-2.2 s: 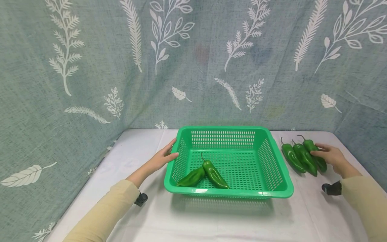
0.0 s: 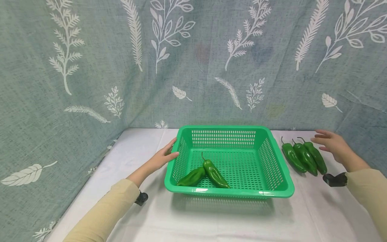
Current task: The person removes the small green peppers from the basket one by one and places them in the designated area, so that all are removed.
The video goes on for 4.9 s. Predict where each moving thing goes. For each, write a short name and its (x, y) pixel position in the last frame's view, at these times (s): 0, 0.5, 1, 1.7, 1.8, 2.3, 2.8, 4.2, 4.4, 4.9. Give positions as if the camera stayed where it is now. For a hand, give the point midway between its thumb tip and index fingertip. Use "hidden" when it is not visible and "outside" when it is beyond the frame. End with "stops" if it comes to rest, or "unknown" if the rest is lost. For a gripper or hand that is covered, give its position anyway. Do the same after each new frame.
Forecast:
right hand: (305, 132) (292, 128) (274, 126) (242, 130) (238, 131) (225, 139) (217, 149) (205, 167) (204, 168) (202, 168)

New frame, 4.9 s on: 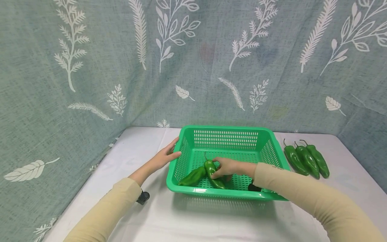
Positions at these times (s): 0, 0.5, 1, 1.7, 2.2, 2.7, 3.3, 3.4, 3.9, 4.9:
green pepper: (213, 174) (211, 175) (214, 174) (223, 160) (230, 153) (240, 150) (263, 145) (268, 144) (289, 141) (318, 135)
right hand: (204, 168) (201, 169) (204, 165) (212, 153) (219, 144) (229, 139) (251, 133) (257, 132) (280, 128) (310, 123)

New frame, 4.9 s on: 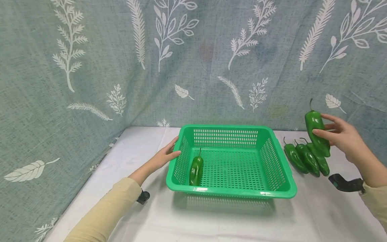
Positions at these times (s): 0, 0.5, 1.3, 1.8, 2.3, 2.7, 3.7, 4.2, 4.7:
green pepper: (317, 133) (327, 136) (328, 144) (327, 150) (331, 154) (331, 158) stops
right hand: (309, 121) (320, 125) (321, 134) (321, 142) (325, 145) (324, 150) (330, 150) (324, 135) (302, 120)

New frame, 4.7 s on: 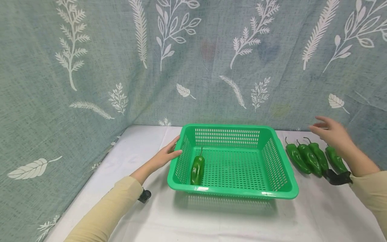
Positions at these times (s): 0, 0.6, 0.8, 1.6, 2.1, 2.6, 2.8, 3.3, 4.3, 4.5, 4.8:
right hand: (304, 120) (260, 121) (245, 124) (207, 145) (196, 157) (192, 161) (190, 162) (187, 164) (185, 162) stops

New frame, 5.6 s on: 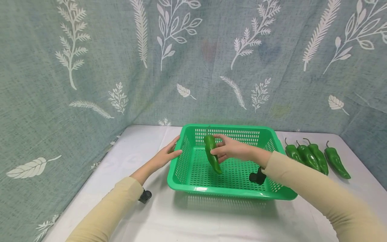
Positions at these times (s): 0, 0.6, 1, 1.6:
green pepper: (212, 154) (231, 148) (246, 146) hidden
right hand: (203, 144) (223, 135) (240, 133) unknown

